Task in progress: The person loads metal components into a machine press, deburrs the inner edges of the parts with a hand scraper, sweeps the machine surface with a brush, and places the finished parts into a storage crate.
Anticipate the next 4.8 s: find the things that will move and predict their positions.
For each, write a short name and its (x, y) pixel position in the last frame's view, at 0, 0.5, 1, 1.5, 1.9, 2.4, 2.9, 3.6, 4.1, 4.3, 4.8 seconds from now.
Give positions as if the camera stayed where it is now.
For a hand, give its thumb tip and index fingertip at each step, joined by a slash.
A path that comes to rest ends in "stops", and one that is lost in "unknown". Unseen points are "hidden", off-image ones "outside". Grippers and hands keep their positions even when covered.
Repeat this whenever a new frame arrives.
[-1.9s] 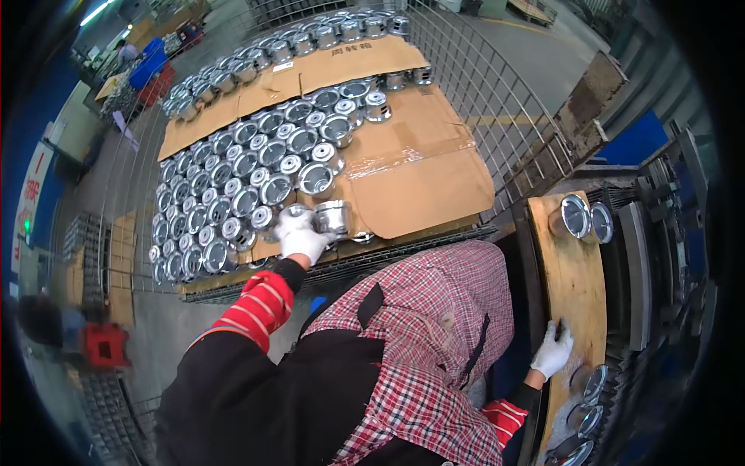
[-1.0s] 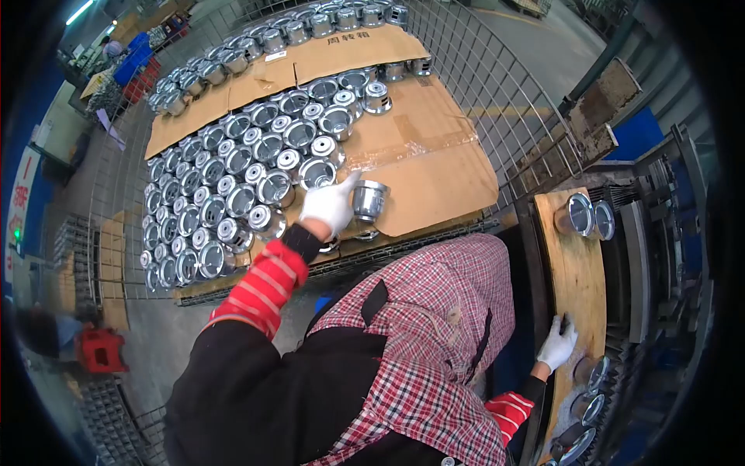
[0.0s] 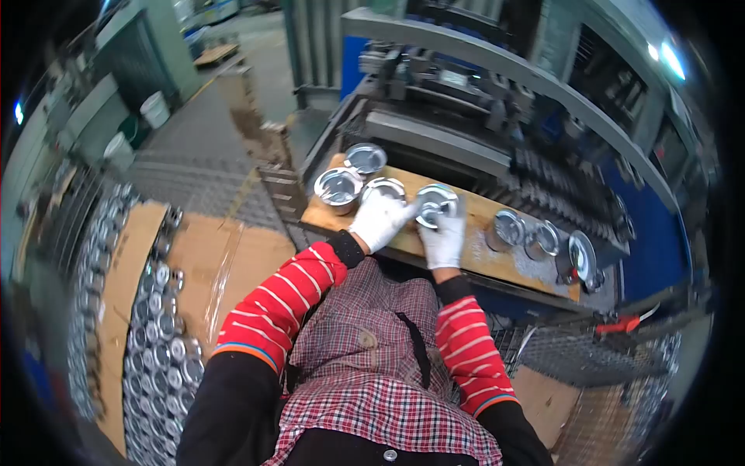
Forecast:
small brush with dark and red handle: (574, 263) (574, 263) (576, 264) (591, 282) (594, 281) (580, 166) (583, 154) (614, 158) (629, 153) (620, 136) (528, 78)
left hand: (403, 212)/(419, 197) (429, 266)/(437, 256) (432, 261)/(438, 256) (433, 262)/(438, 257) (437, 264)/(439, 254) stops
right hand: (424, 220)/(431, 204) (437, 274)/(445, 258) (568, 267)/(580, 255) (588, 292)/(592, 284) (595, 285)/(599, 279) (580, 167)/(580, 165) (594, 159)/(592, 160) (622, 155)/(624, 154) (628, 159)/(629, 156) (621, 142)/(622, 139) (527, 85)/(527, 82)

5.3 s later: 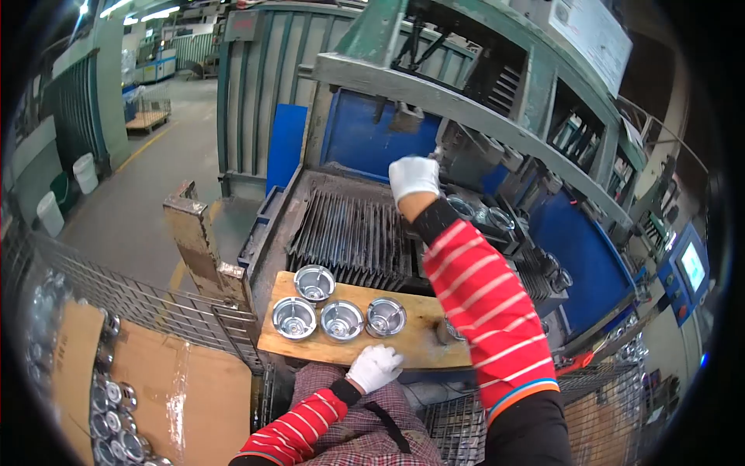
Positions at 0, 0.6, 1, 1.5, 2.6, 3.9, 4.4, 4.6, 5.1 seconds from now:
shiny metal cup: (449, 330) (449, 330) (449, 330) (449, 330) (434, 338) (430, 347) (431, 350) (430, 350) (437, 336)
small brush with dark and red handle: (434, 158) (407, 166) (379, 171) (533, 340) (521, 332) stops
red air gun with metal nozzle: (579, 363) (579, 363) (579, 363) (579, 363) (510, 380) (472, 361) (474, 376) (469, 377) (502, 377)
left hand: (400, 369)/(396, 362) (399, 368)/(395, 362) (401, 370)/(398, 361) (404, 370)/(404, 361) (434, 358)/(440, 333) (429, 365)/(430, 327) (427, 366)/(430, 330) (428, 367)/(428, 331) (441, 354)/(425, 317)
right hand: (401, 178)/(402, 181) (427, 182)/(422, 176) (381, 197)/(382, 197) (532, 342)/(536, 337) (516, 385)/(514, 378) (467, 369)/(472, 364) (469, 384)/(474, 376) (465, 383)/(472, 374) (496, 381)/(494, 370)

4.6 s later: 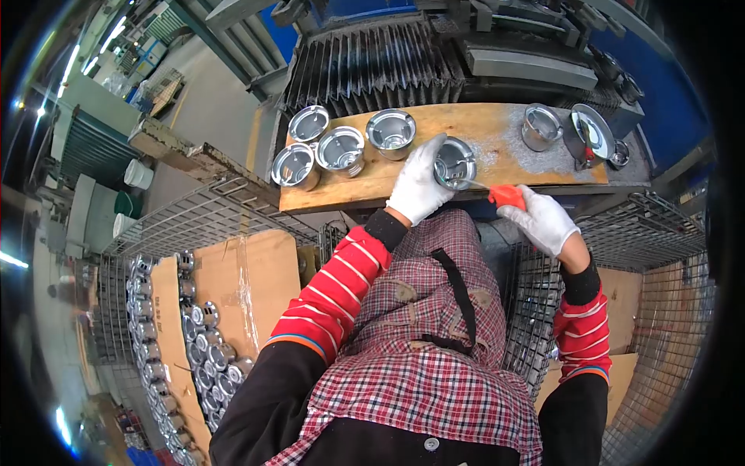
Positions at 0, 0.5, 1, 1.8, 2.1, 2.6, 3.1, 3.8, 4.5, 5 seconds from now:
shiny metal cup: (453, 163) (460, 144) (465, 131) (465, 131) (465, 131) (465, 131) (465, 131) (465, 131) (588, 274) hidden
shiny metal cup: (540, 127) (540, 127) (540, 127) (517, 174) (518, 170) (516, 167) (518, 167) (525, 151) (588, 294) hidden
red air gun with metal nozzle: (506, 197) (556, 201) (626, 233) (581, 193) (558, 179) (552, 189) (557, 177) (658, 201) stops
left hand: (456, 187)/(441, 138) (473, 169)/(436, 122) (532, 185)/(525, 146) (519, 191)/(523, 152) (517, 194)/(516, 146) (516, 198)/(500, 136) (518, 197)/(497, 135) (490, 205)/(479, 165) (445, 193)/(449, 181) (457, 195)/(457, 181)
right hand: (503, 207)/(518, 196) (549, 206)/(549, 191) (623, 234)/(623, 221) (582, 206)/(586, 197) (560, 190)/(566, 181) (556, 201)/(563, 191) (560, 191)/(567, 185) (560, 172)/(571, 147) (578, 295)/(589, 284) (557, 294)/(556, 292)

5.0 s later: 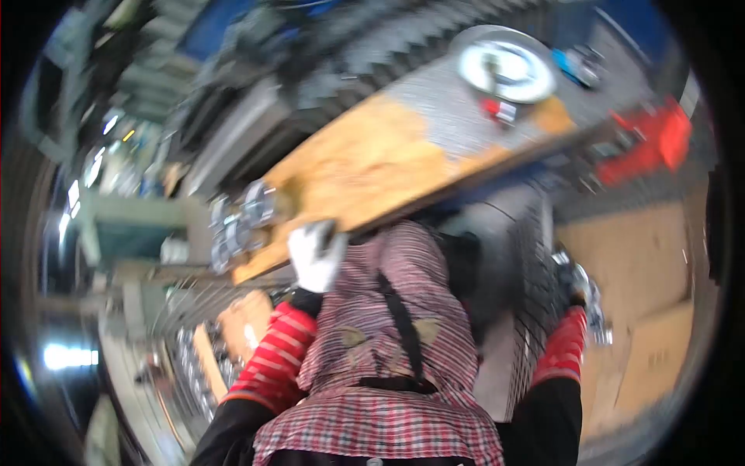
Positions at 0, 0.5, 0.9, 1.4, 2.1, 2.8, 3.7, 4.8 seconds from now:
shiny metal cup: (242, 231) (242, 231) (242, 231) (234, 223) (239, 222) (239, 222) (239, 222) (192, 110)
shiny metal cup: (265, 204) (265, 204) (265, 204) (257, 196) (266, 192) (266, 192) (266, 192) (211, 71)
shiny metal cup: (111, 118) (111, 118) (111, 118) (111, 118) (151, 136) (142, 137) (332, 172) (344, 169)
shiny metal cup: outside outside outside outside (221, 54) (365, 146) (409, 113) hidden
left hand: (341, 237)/(331, 226) (320, 235)/(312, 228) (221, 264)/(214, 253) (238, 234)/(231, 227) (177, 138)/(177, 134) (167, 140)/(166, 139) (330, 207)/(326, 198) (175, 140)/(179, 130)
right hand: (570, 272)/(571, 268) (547, 252)/(551, 242) (246, 233)/(234, 220) (254, 218)/(245, 200) (209, 71)/(210, 69) (348, 182)/(345, 173) (388, 160)/(387, 141) (208, 78)/(213, 71)

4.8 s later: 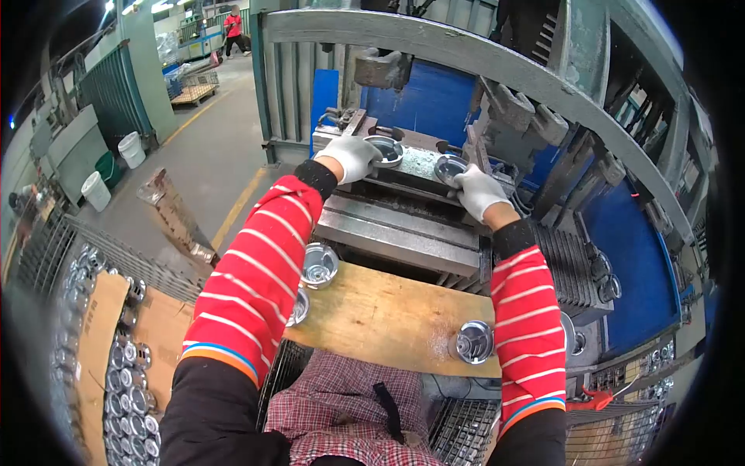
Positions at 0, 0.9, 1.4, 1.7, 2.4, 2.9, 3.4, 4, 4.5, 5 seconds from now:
shiny metal cup: (474, 343) (474, 343) (474, 343) (474, 343) (473, 342) (409, 342) (398, 345) (396, 345) (395, 348) (378, 329)
red air gun with metal nozzle: (594, 401) (594, 401) (594, 401) (594, 401) (607, 396) (466, 398) (445, 369) (449, 374) (446, 374) (474, 387)
left hand: (367, 166)/(373, 160) (379, 179)/(386, 164) (374, 354)/(377, 350) (375, 358)/(375, 354) (464, 366)/(466, 347) (405, 365)/(422, 331) (398, 367)/(397, 315) (399, 367)/(395, 323) (393, 367)/(394, 324) (389, 356)/(366, 305)
right hand: (461, 187)/(461, 180) (434, 242)/(433, 223) (380, 367)/(386, 354) (382, 372)/(384, 360) (602, 391)/(611, 391) (462, 410)/(475, 399) (436, 381)/(453, 370) (439, 385)/(453, 377) (433, 386)/(455, 373) (463, 396)/(467, 384)

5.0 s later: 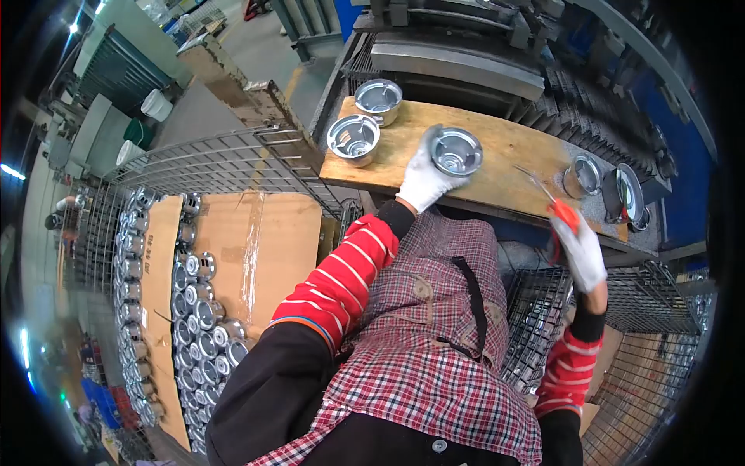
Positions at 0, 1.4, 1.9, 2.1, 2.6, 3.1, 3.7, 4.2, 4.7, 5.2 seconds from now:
shiny metal cup: (582, 177) (518, 178) (522, 175) (520, 175) (520, 176) (519, 174) (512, 162) stops
small brush with dark and red handle: (622, 199) (622, 199) (622, 199) (622, 199) (622, 199) (622, 199) (622, 199) (622, 199) (641, 175) (639, 49)
red air gun with metal nozzle: (563, 216) (590, 214) (572, 197) (576, 211) (578, 200) (570, 190) (659, 263) (673, 271) stops
left hand: (470, 181)/(438, 126) (524, 209)/(530, 153) (527, 205)/(529, 147) (526, 206)/(528, 147) (525, 206)/(524, 146) (522, 204)/(521, 144) (523, 188)/(506, 136) (514, 190)/(493, 143) (490, 213)/(494, 195) (483, 215)/(490, 201)
right hand: (555, 221)/(555, 213) (590, 220)/(585, 223) (574, 201)/(573, 205) (577, 214)/(577, 214) (576, 205)/(582, 208) (569, 197)/(576, 199) (667, 263)/(661, 251) (675, 265)/(682, 268) (640, 186)/(645, 181) (655, 61)/(652, 61)

